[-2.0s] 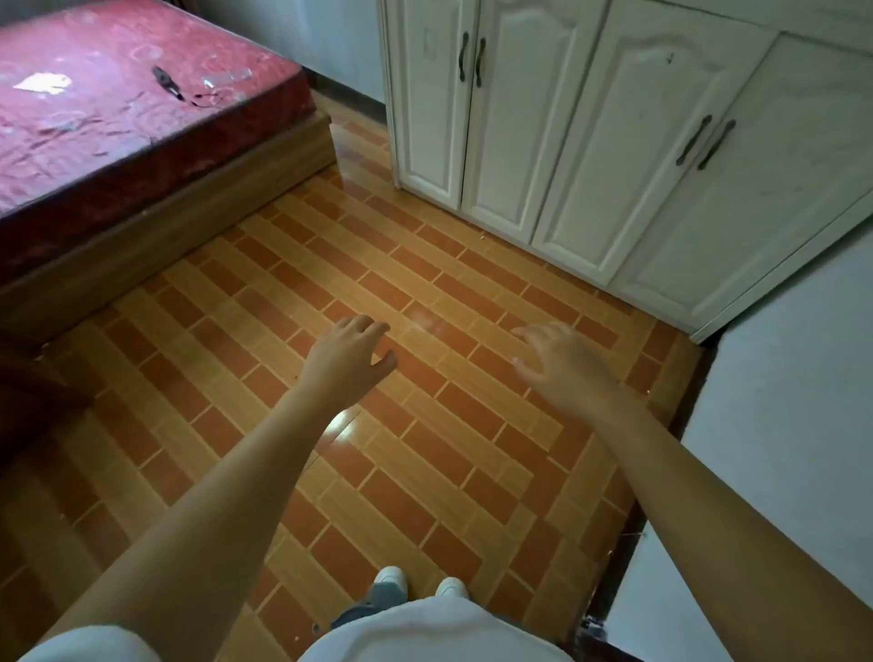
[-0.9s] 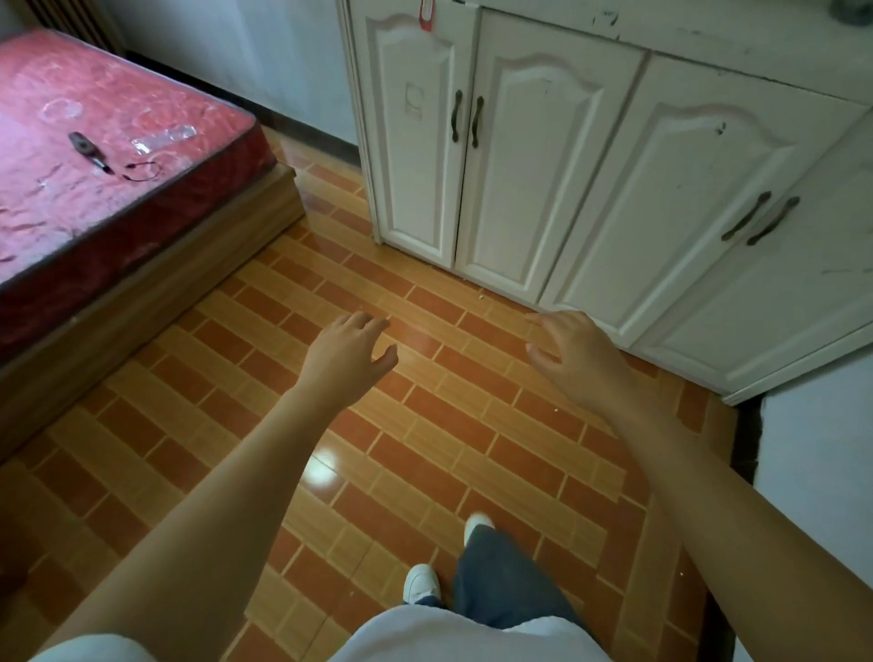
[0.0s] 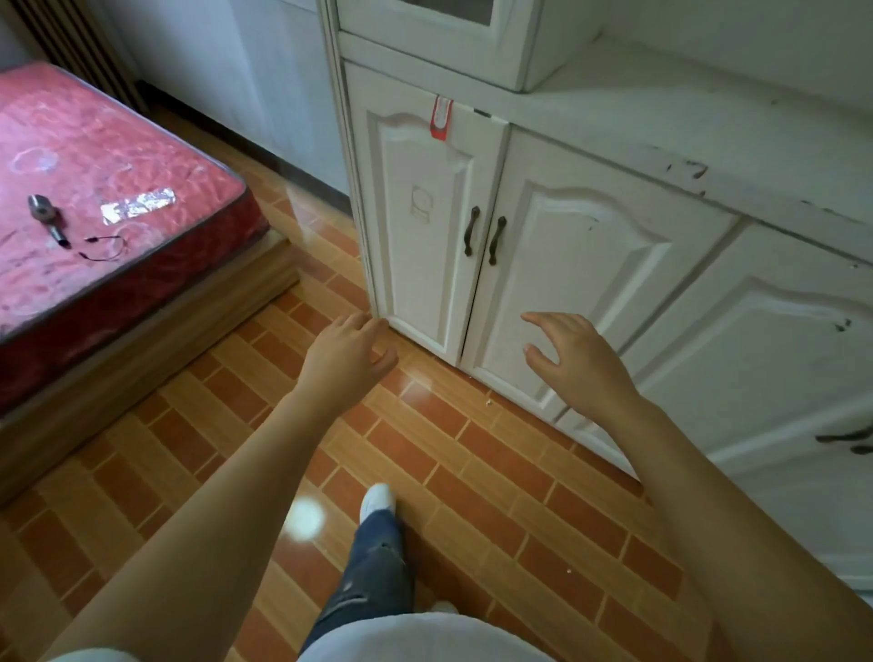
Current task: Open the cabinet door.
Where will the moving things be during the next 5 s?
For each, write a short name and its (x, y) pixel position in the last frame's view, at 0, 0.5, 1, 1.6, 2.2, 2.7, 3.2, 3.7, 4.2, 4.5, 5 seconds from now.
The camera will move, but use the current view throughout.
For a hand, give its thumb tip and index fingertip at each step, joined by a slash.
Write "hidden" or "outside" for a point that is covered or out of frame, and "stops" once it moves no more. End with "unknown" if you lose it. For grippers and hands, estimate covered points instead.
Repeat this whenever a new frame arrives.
white cabinet door with glass panel: (439, 30) (439, 30) (439, 30) (439, 30) (439, 30) outside outside outside outside outside outside
left hand: (395, 344)/(386, 318) (418, 194)/(415, 180) (432, 174)/(432, 163) (459, 50)/(454, 26) outside outside outside outside outside outside outside
right hand: (527, 341)/(522, 310) (493, 200)/(499, 180) (503, 173)/(513, 155) (537, 57)/(549, 26) outside outside outside outside outside (545, 23)/outside (516, 35)/outside

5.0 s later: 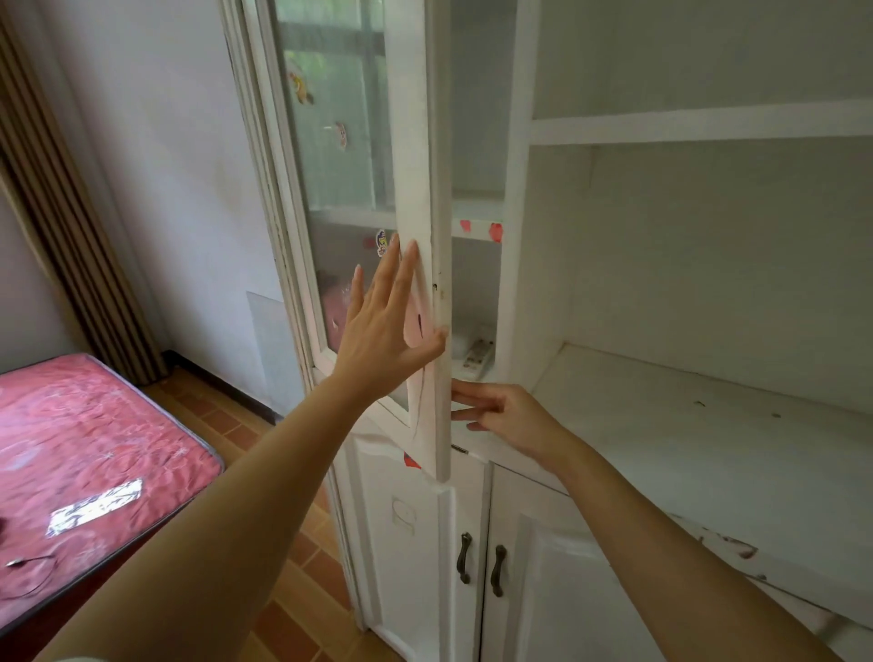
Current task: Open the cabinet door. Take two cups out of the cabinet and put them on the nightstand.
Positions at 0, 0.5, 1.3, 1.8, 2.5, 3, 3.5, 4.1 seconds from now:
white cabinet door with glass panel: (362, 218) (333, 225) (223, 243) (171, 231) (139, 228) (184, 297) stops
left hand: (450, 324)/(408, 240) (400, 335)/(344, 251) (214, 351)/(158, 286) (42, 363)/(8, 312) outside (286, 379)/(283, 335) (392, 406)/(392, 373) (366, 396)/(357, 365)
right hand: (477, 421)/(439, 382) (428, 437)/(388, 405) (271, 432)/(244, 365) (176, 435)/(126, 366) (181, 405)/(151, 354) (361, 389)/(355, 349) (466, 415)/(459, 382) (426, 397)/(429, 366)

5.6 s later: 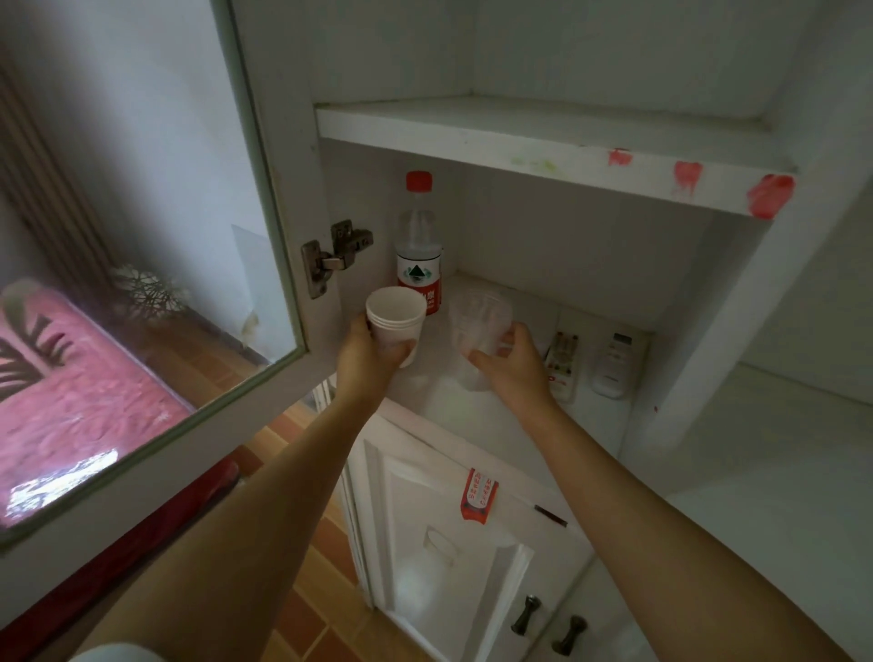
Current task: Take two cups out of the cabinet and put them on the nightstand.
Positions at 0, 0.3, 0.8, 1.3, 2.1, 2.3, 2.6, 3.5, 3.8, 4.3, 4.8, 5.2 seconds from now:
white paper cup stack: (396, 322) (390, 358) outside hidden hidden hidden hidden hidden hidden hidden hidden hidden
clear plastic cup stack: (480, 337) (497, 376) (520, 622) outside hidden hidden hidden hidden hidden hidden hidden hidden
left hand: (413, 342)/(378, 314) (416, 389)/(369, 355) outside unknown
right hand: (463, 346)/(491, 326) (483, 395)/(509, 357) outside/(523, 564) unknown

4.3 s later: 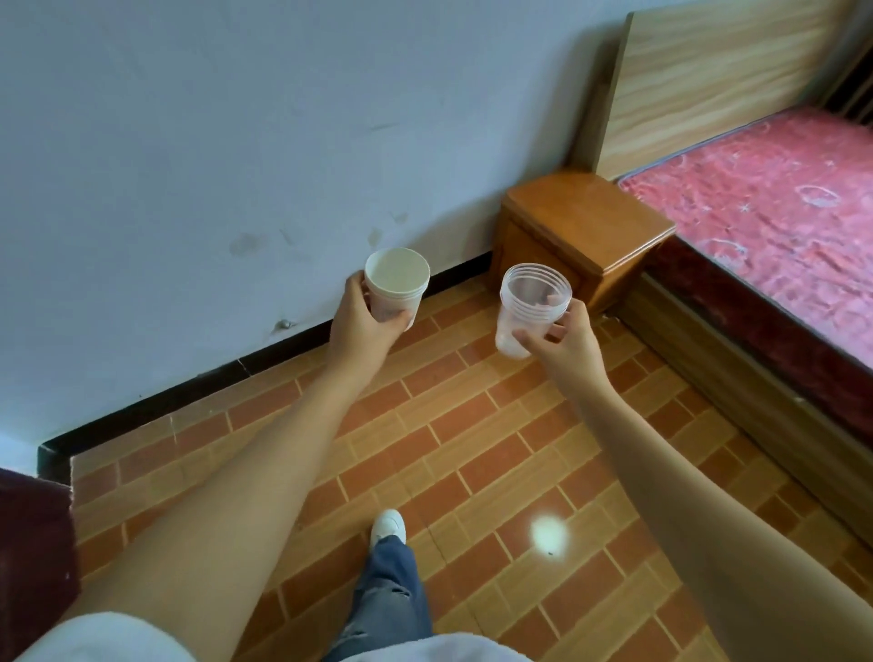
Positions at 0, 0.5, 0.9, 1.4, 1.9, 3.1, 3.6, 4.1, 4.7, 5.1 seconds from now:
white paper cup stack: (397, 283) (410, 180) (452, 130) (514, 93) (568, 69) (591, 147) (580, 168) stops
clear plastic cup stack: (531, 307) (510, 197) (537, 146) (573, 112) (608, 91) (620, 156) (606, 168) stops
left hand: (413, 308)/(373, 271) (420, 193)/(395, 170) (459, 140)/(440, 122) (517, 101)/(504, 84) (567, 75)/(563, 61) (595, 150)/(589, 139) (583, 171)/(580, 159) (584, 169)/(580, 157) (585, 127)/(590, 121) (622, 80)/(637, 70)
right hand: (515, 323)/(549, 292) (497, 208)/(530, 194) (526, 156)/(553, 148) (562, 120)/(587, 118) (595, 97)/(621, 99) (608, 162)/(626, 161) (595, 172)/(613, 171) (593, 172)/(613, 169) (624, 154)/(643, 148) (654, 104)/(676, 92)

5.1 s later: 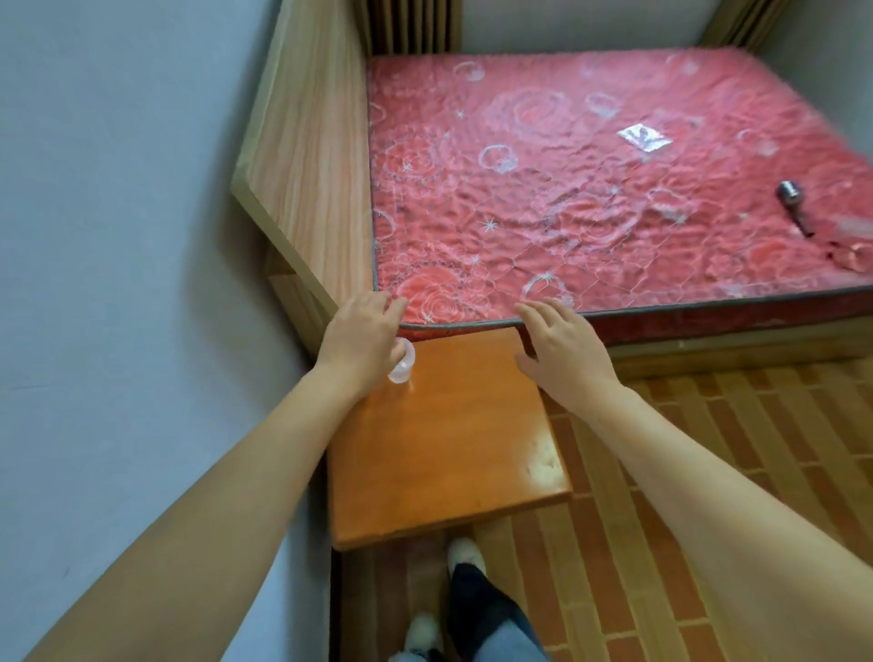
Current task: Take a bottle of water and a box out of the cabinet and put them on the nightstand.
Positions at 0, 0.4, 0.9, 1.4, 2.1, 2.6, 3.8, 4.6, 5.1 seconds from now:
left hand: (402, 335)/(399, 294) (593, 404)/(607, 350) outside unknown
right hand: (519, 351)/(520, 302) (706, 474)/(737, 415) outside unknown

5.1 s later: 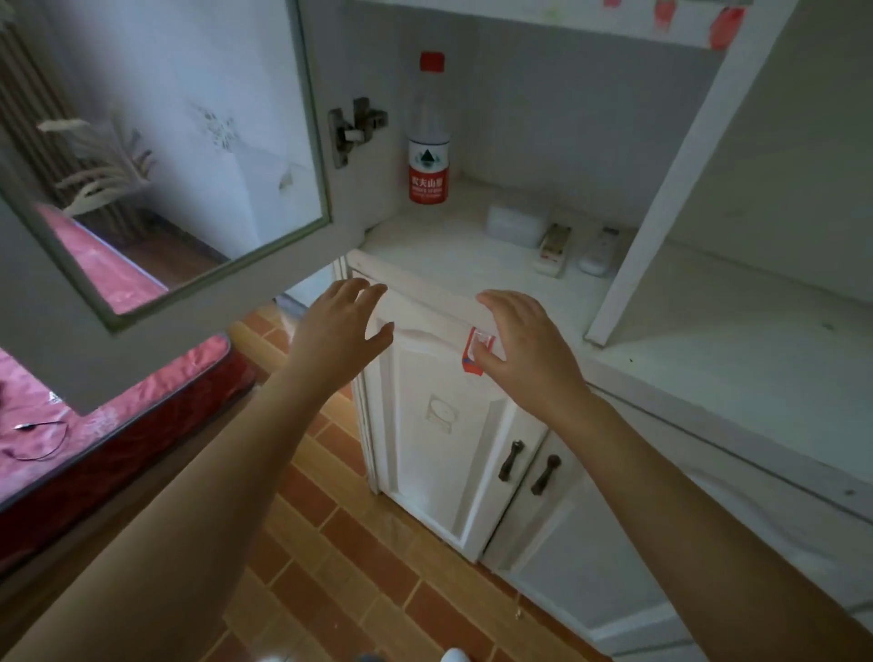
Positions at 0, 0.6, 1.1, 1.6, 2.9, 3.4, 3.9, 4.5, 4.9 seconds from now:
water bottle with red cap: (428, 134) (428, 134) (430, 142) (432, 140) (434, 151) (431, 148) (425, 152) (350, 239) (108, 432)
translucent white plastic box: (520, 218) (520, 218) (520, 218) (520, 218) (522, 211) (527, 207) (519, 218) (500, 309) (369, 445)
left hand: (392, 323)/(380, 282) (414, 223)/(401, 185) (445, 192)/(415, 168) (446, 183)/(429, 179) (446, 189)/(421, 170) (446, 191)/(420, 169) (437, 203)/(405, 181) (399, 314)/(347, 290) (200, 521)/(105, 516)
right hand: (473, 339)/(479, 293) (485, 239)/(496, 202) (503, 224)/(521, 197) (513, 228)/(543, 205) (488, 212)/(553, 204) (495, 212)/(557, 193) (482, 231)/(556, 202) (471, 352)/(540, 276) (346, 534)/(400, 402)

